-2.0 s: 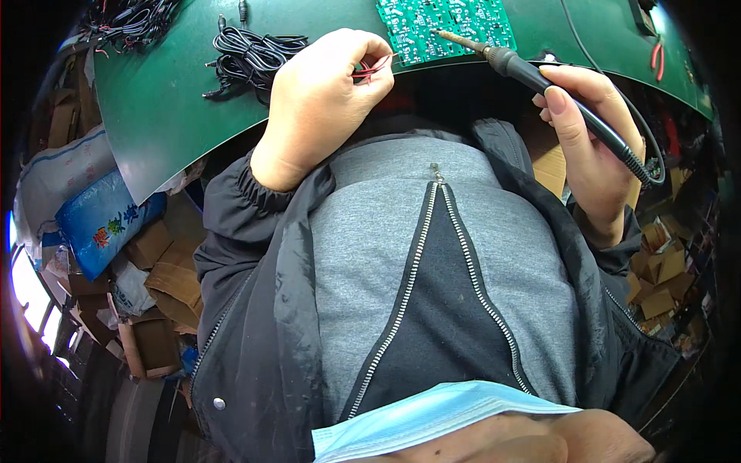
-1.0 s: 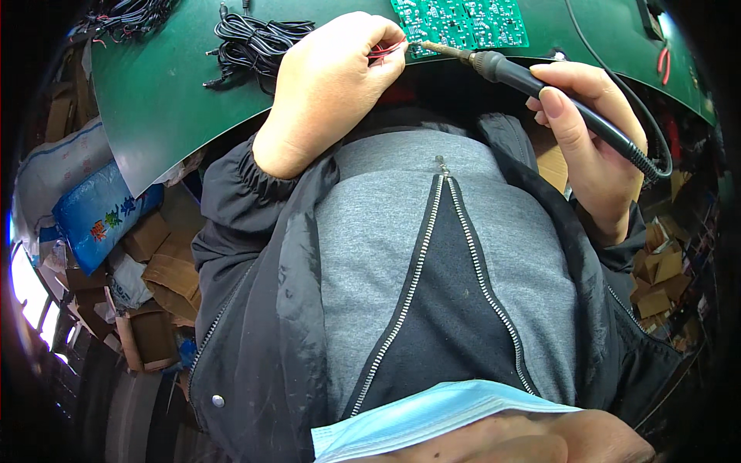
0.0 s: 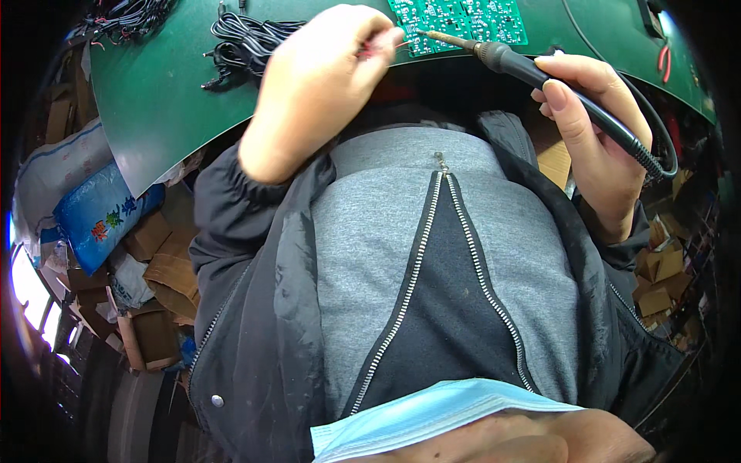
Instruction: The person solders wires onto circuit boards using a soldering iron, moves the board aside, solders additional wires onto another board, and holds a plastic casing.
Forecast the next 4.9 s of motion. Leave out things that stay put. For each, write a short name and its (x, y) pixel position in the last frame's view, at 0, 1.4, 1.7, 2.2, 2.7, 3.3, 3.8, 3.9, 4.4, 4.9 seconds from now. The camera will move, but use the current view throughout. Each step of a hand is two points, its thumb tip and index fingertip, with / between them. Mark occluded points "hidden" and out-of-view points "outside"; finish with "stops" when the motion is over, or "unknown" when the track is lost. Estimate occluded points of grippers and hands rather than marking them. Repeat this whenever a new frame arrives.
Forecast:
soldering iron: (538, 76) (540, 60) (543, 59) (523, 51) (518, 51) (533, 56) (529, 56) (528, 55) (534, 55) (547, 66)
bundled black cable with red leads: (241, 64) (238, 104) stops
bundled black cable with red leads: (252, 43) (200, 42) (222, 45) (218, 59) (225, 60) stops
left hand: (383, 38)/(376, 31) (340, 29)/(329, 19) (381, 33)/(379, 18) (366, 12)/(360, 2) (367, 23)/(369, 8) (376, 35)/(371, 20) (379, 32)/(370, 22) (382, 34)/(372, 24) stops
right hand: (554, 87)/(546, 60) (543, 73)/(539, 46) (550, 71)/(548, 45) (525, 60)/(521, 33) (517, 61)/(516, 34) (537, 66)/(535, 42) (537, 62)/(530, 41) (535, 61)/(527, 41) (540, 64)/(532, 38) (554, 75)/(551, 51)

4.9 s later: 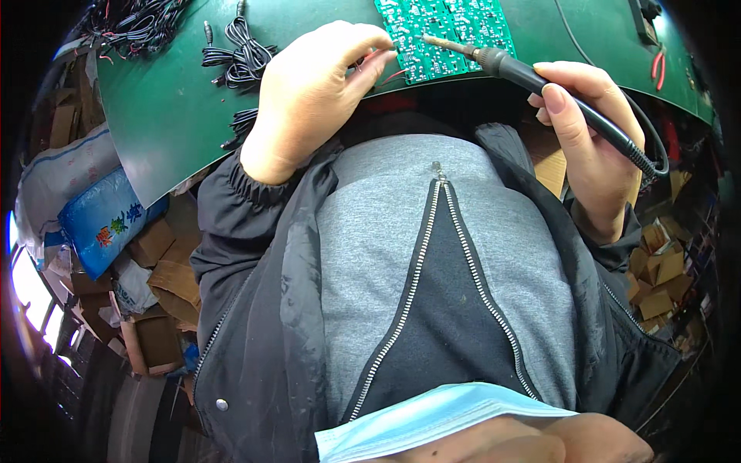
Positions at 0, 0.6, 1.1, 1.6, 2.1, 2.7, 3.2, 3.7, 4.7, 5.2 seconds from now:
soldering iron: (537, 83) (518, 87) (512, 90) (576, 110) (608, 83) (491, 9) outside (490, 13) (512, 43) (507, 44)
long green circuit board panel: (442, 22) (442, 22) (442, 22) (442, 22) (442, 22) outside outside outside (433, 8) (433, 8)
bundled black cable with red leads: (248, 51) (248, 51) (248, 51) (248, 51) (240, 53) (229, 57) (214, 55) (255, 40) stops
left hand: (388, 58)/(381, 47) (390, 58)/(389, 49) (389, 60)/(388, 52) (382, 62)/(381, 46) outside (354, 19)/(344, 16) (342, 13)/(334, 4) (378, 36)/(373, 24) (374, 29)/(366, 22) (375, 30)/(368, 24)
right hand: (543, 92)/(541, 69) (524, 93)/(521, 73) (516, 97)/(508, 70) (548, 94)/(548, 74) (596, 77)/(592, 63) (443, 26)/outside (371, 12)/outside (460, 32)/outside (508, 46)/(499, 23) (505, 50)/(494, 21)

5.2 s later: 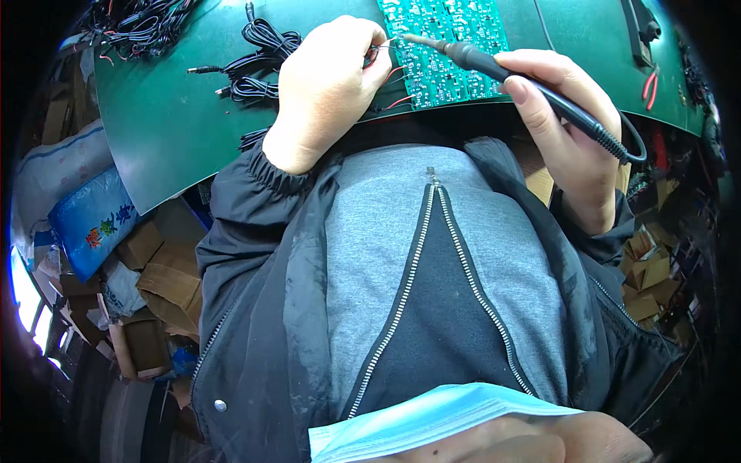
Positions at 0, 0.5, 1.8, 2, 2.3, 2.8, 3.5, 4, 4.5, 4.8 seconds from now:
soldering iron: (515, 80) (556, 86) (527, 94) (523, 92) (522, 98) (606, 135) outside outside outside outside
bundled black cable with red leads: (267, 54) (268, 50) (274, 50) (273, 50) (271, 52) (249, 62) hidden hidden hidden hidden
left hand: (387, 49)/(380, 44) (383, 56)/(385, 43) (392, 55)/(388, 46) (393, 54)/(388, 45) (391, 55)/(387, 49) (363, 55)/(361, 45) (332, 29)/(332, 27) (328, 21)/(330, 13) (318, 20)/(319, 11) (319, 22)/(320, 15)
right hand: (513, 86)/(506, 57) (545, 83)/(543, 63) (517, 97)/(515, 75) (513, 95)/(511, 74) (508, 100)/(508, 78) (518, 92)/(514, 76) (358, 22)/outside outside (352, 17)/outside (357, 23)/outside

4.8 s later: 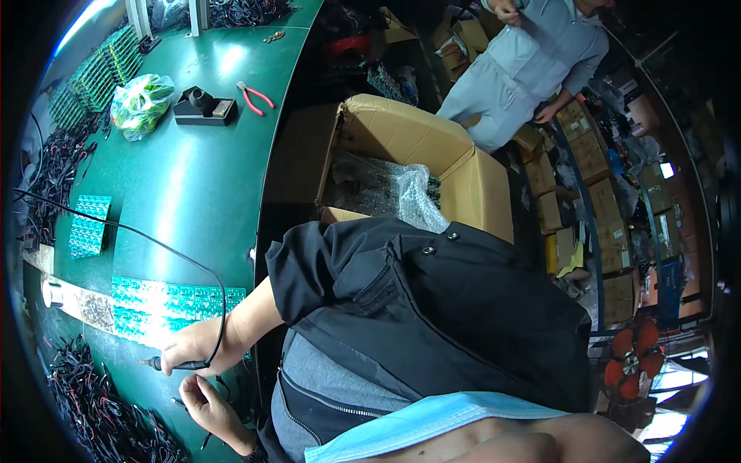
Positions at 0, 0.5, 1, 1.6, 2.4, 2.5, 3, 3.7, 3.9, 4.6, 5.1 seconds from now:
soldering iron: (174, 363) (172, 367) (162, 287) (246, 55) (205, 93) stops
left hand: (199, 379)/(196, 375) (193, 381)/(192, 377) (213, 362)/(209, 362) (212, 368)/(209, 369) (208, 358)/(200, 359) (206, 359)/(199, 359) (215, 391)/(197, 396) unknown
right hand: (198, 378)/(172, 379) (196, 378)/(172, 379) (198, 248)/(187, 245) (230, 57)/(235, 69) (208, 97)/(211, 113) (205, 113)/(208, 124) (187, 151)/(188, 155) (212, 237)/(216, 236) (216, 241)/(218, 242) (213, 245)/(215, 245) (211, 242)/(212, 241)

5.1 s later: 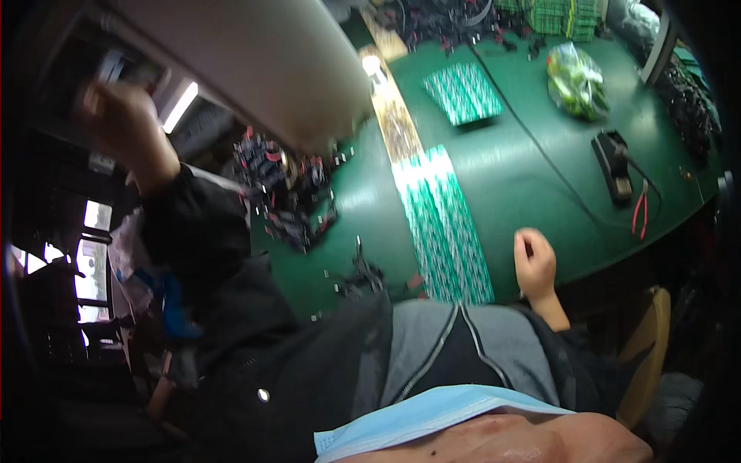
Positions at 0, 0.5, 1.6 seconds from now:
black phone-shaped plastic casing: (122, 75) (432, 260) (443, 256)
left hand: (113, 85)/(102, 85) (457, 311)/(456, 297) (424, 281)/(411, 220)
right hand: (521, 237)/(522, 237) (475, 271)/(460, 241) (469, 274)/(467, 247)

